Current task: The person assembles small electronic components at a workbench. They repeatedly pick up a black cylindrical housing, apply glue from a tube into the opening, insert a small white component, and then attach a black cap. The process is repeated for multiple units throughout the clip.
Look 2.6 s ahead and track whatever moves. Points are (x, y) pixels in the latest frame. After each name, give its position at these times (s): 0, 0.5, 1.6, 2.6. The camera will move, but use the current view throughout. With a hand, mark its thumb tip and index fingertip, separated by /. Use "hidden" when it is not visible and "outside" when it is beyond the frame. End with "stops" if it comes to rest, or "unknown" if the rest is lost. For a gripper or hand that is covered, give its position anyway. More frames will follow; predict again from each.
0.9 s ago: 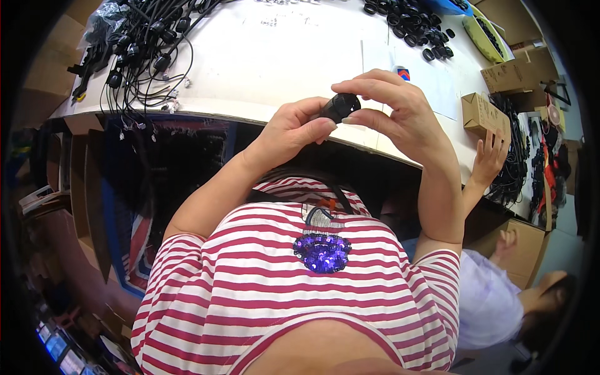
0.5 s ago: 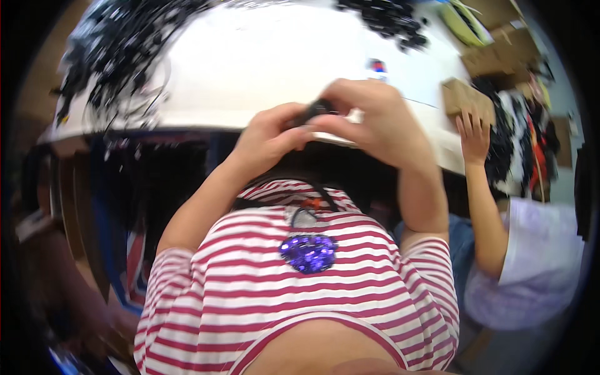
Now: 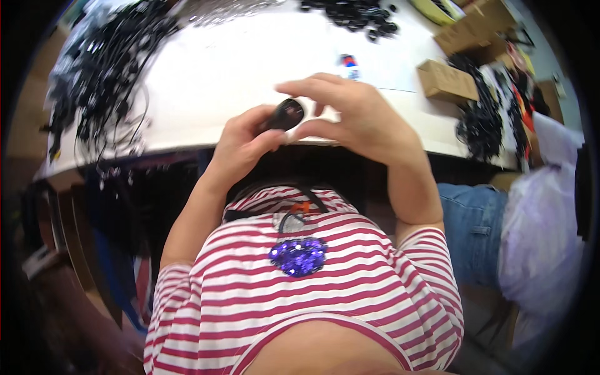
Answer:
black cylindrical housing with cap and cable: (284, 115) (291, 108) (487, 74) hidden
left hand: (284, 135)/(289, 118) (294, 126)/(296, 112) (187, 61)/(209, 48) (210, 61)/(220, 50)
right hand: (301, 132)/(292, 96) (299, 116)/(301, 92) (502, 52)/(463, 32) (493, 91)/(507, 100)

